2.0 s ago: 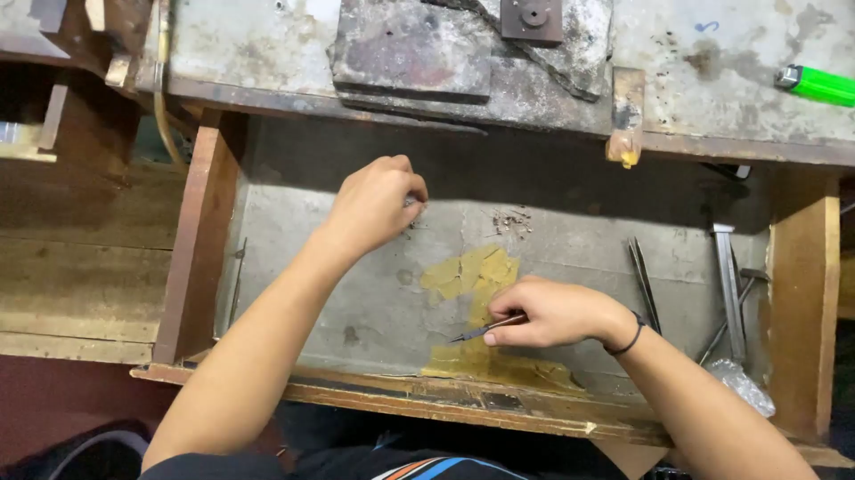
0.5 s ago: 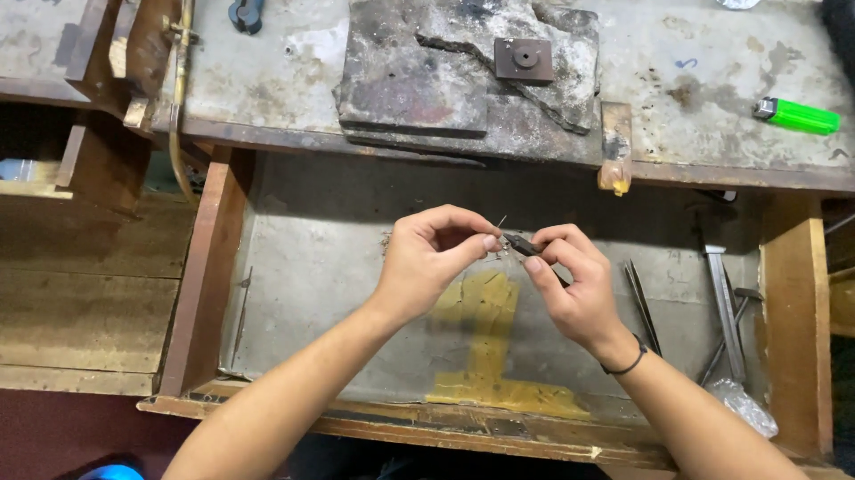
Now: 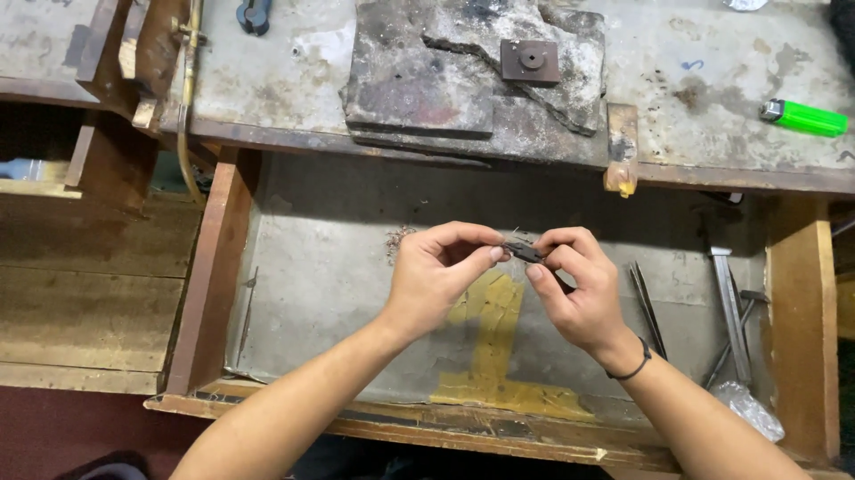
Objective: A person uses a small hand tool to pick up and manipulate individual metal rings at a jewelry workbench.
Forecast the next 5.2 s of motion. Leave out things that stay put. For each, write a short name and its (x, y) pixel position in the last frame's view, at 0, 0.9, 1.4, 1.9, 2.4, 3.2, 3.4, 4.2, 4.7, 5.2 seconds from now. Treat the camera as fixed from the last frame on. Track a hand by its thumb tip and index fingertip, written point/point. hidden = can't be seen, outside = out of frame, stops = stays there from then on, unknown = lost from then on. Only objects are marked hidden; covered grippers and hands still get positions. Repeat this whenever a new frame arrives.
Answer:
small dark pliers: (533, 256) (531, 257) (538, 252) (534, 256) (541, 252) (544, 258) (543, 257) (551, 258) (565, 247) (579, 243)
small metal wire ring: (506, 245) (504, 243) (505, 245) (508, 245) (513, 240) (517, 242) (515, 242) (522, 242) (525, 253) (527, 264)
left hand: (503, 251)/(503, 234) (501, 248)/(501, 232) (500, 248)/(500, 232) (503, 254)/(504, 236) (503, 253)/(509, 233) (507, 261)/(511, 237) (508, 262)/(512, 238) (518, 275)/(516, 241) (512, 281)/(508, 215) (512, 277)/(514, 257)
right hand: (533, 263)/(546, 279) (529, 261)/(543, 283) (536, 257)/(549, 278) (534, 259)/(547, 287) (542, 258)/(552, 281) (542, 261)/(554, 283) (539, 262)/(554, 284) (544, 257)/(558, 282) (531, 262)/(535, 267) (539, 254)/(539, 251)

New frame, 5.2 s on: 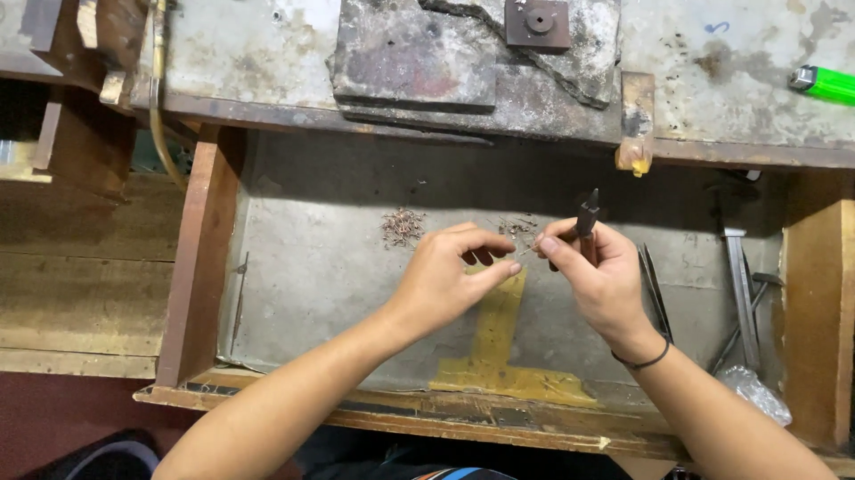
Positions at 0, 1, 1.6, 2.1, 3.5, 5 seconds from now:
small dark pliers: (586, 227) (558, 246) (560, 245) (557, 247) (539, 255) (535, 273)
left hand: (514, 264)/(516, 243) (518, 256)/(525, 234) (516, 252)/(523, 229) (514, 247)/(518, 229) stops
right hand: (543, 239)/(543, 235) (520, 264)/(519, 256) (522, 262)/(520, 256) (522, 259)/(521, 262) (539, 256)/(553, 290) (549, 264)/(537, 307)

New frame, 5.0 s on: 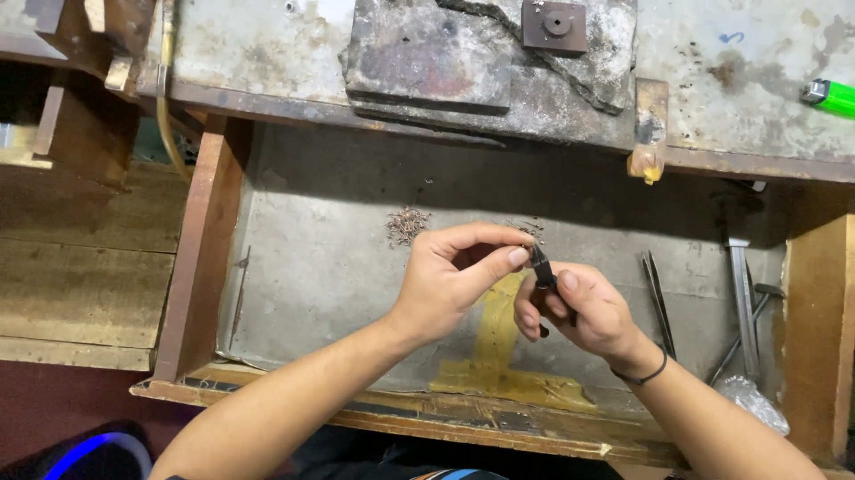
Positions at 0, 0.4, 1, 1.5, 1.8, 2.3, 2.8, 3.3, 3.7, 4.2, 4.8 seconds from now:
small dark pliers: (545, 277) (538, 264) (537, 260) (539, 267) (539, 264) (543, 267) (542, 270) (556, 301) (560, 318) (563, 330) (562, 331)
small metal wire ring: (532, 248) (522, 237) (521, 238) (527, 245) (525, 243) (530, 246) (531, 251) (544, 283) (545, 302) (544, 315) (543, 318)
left hand: (523, 251)/(528, 233) (517, 246)/(520, 230) (515, 246)/(519, 231) (519, 250)/(524, 237) (517, 249)/(525, 236) (526, 257)/(528, 234) (529, 262)/(533, 244) (536, 286)/(547, 268) (540, 304)/(554, 287) (538, 318)/(556, 302) (539, 319)/(554, 306)
right hand: (560, 269)/(546, 312) (553, 269)/(551, 309) (550, 268)/(555, 307) (553, 266)/(550, 306) (552, 267)/(558, 308) (551, 266)/(554, 307) (553, 273)/(552, 310) (560, 295)/(547, 334) (570, 314)/(584, 348) (572, 321)/(570, 363) (568, 317)/(573, 364)

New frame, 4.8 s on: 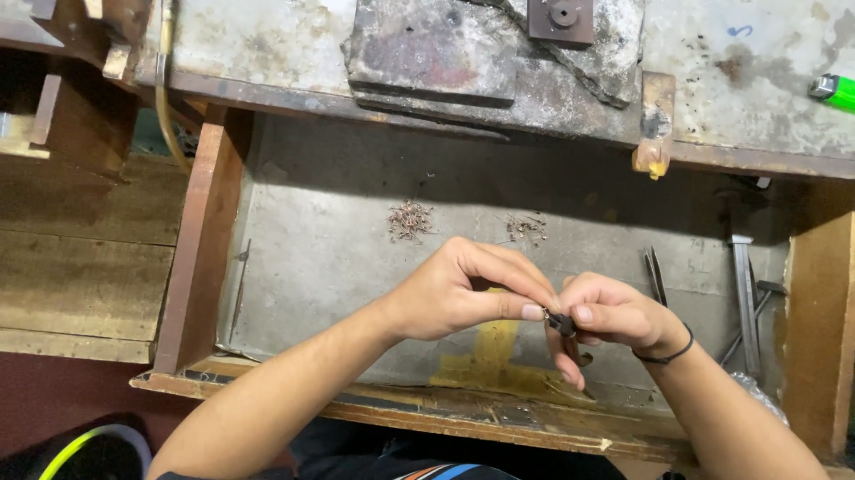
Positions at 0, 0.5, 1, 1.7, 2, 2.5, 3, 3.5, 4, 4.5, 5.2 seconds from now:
small dark pliers: (565, 327) (552, 257) (543, 261) (543, 259) (545, 259) (593, 217) (580, 214) (553, 231) stops
small metal wire ring: (546, 313) (532, 241) (527, 242) (527, 240) (528, 241) hidden hidden hidden hidden hidden hidden
left hand: (543, 314)/(558, 301) (528, 249)/(533, 234) (526, 247)/(530, 235) (523, 246)/(529, 235) (525, 246)/(532, 234) (518, 232)/(522, 222) (475, 202)/(484, 199) (420, 227)/(425, 224) (430, 229)/(432, 227) (428, 205)/(437, 202) (515, 217)/(526, 205)
right hand: (571, 313)/(575, 359) (567, 263)/(552, 297) (552, 267)/(546, 300) (554, 264)/(553, 302) (555, 261)/(564, 305) (604, 222)/(584, 266) (589, 220)/(581, 262) (548, 236)/(570, 268) (550, 235)/(571, 269) (553, 233)/(572, 268) (559, 235)/(570, 267)

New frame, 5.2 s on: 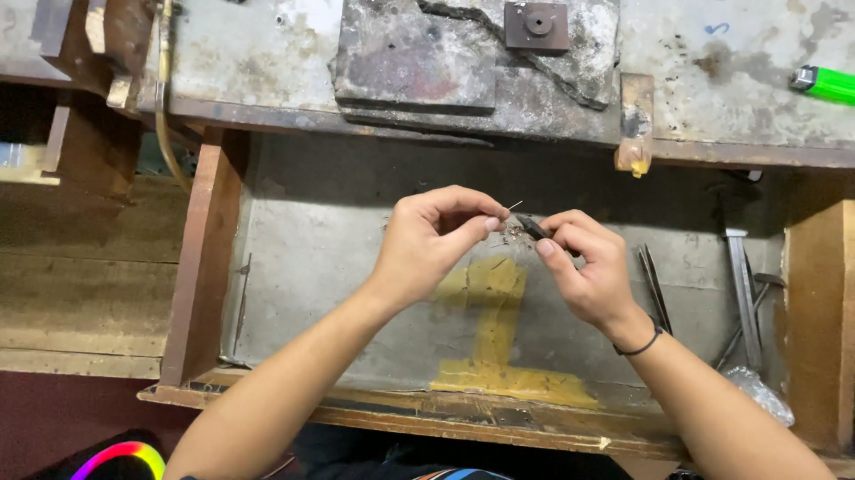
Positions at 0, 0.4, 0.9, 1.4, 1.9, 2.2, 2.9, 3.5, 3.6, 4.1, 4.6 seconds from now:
small dark pliers: (537, 231) (532, 239) (528, 246) (524, 245) (526, 247) (523, 248) (532, 245) (534, 242) (535, 243) (543, 240) (546, 236)
small metal wire ring: (508, 216) (509, 224) (510, 232) (507, 231) stops
left hand: (495, 218)/(505, 207) (502, 231)/(502, 217) (502, 236)/(508, 222) (499, 235)/(502, 224) (501, 239)/(499, 227) (502, 242)/(500, 230) (496, 239)/(493, 230) stops
right hand: (542, 234)/(556, 265) (539, 244)/(550, 271) (532, 245)/(549, 281) (531, 246)/(546, 284) (530, 247)/(547, 284) (530, 248)/(542, 291) (531, 243)/(552, 279) (533, 243)/(552, 268) (532, 243)/(551, 270) (540, 242)/(557, 269) (543, 238)/(558, 267)

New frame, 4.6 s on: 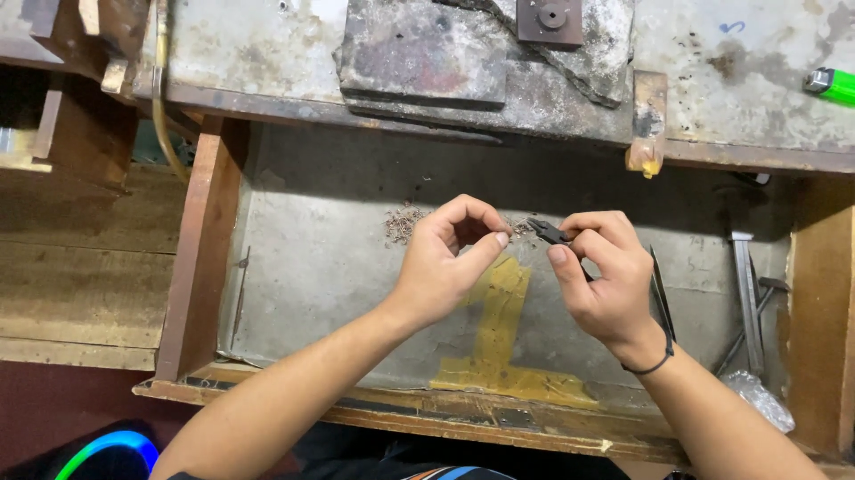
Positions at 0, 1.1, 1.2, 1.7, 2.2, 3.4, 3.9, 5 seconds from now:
small dark pliers: (557, 237) (555, 238) (555, 238) (555, 240) (564, 241) (581, 231) (578, 237) (573, 240)
small metal wire ring: (513, 233) (526, 223) (526, 223) (527, 224) (532, 225) (527, 247) (526, 251) (531, 255)
left hand: (504, 237)/(504, 228) (502, 240)/(522, 214) (504, 244)/(522, 215) (504, 243)/(522, 214) (517, 254)/(528, 219) (520, 245)/(524, 232) (522, 245)/(529, 236) (524, 252)/(535, 238)
right hand: (555, 239)/(567, 269) (553, 243)/(567, 267) (554, 243)/(568, 269) (553, 242)/(566, 271) (556, 244)/(571, 268) (537, 251)/(538, 241) (527, 259)/(532, 245) (530, 264)/(535, 252)

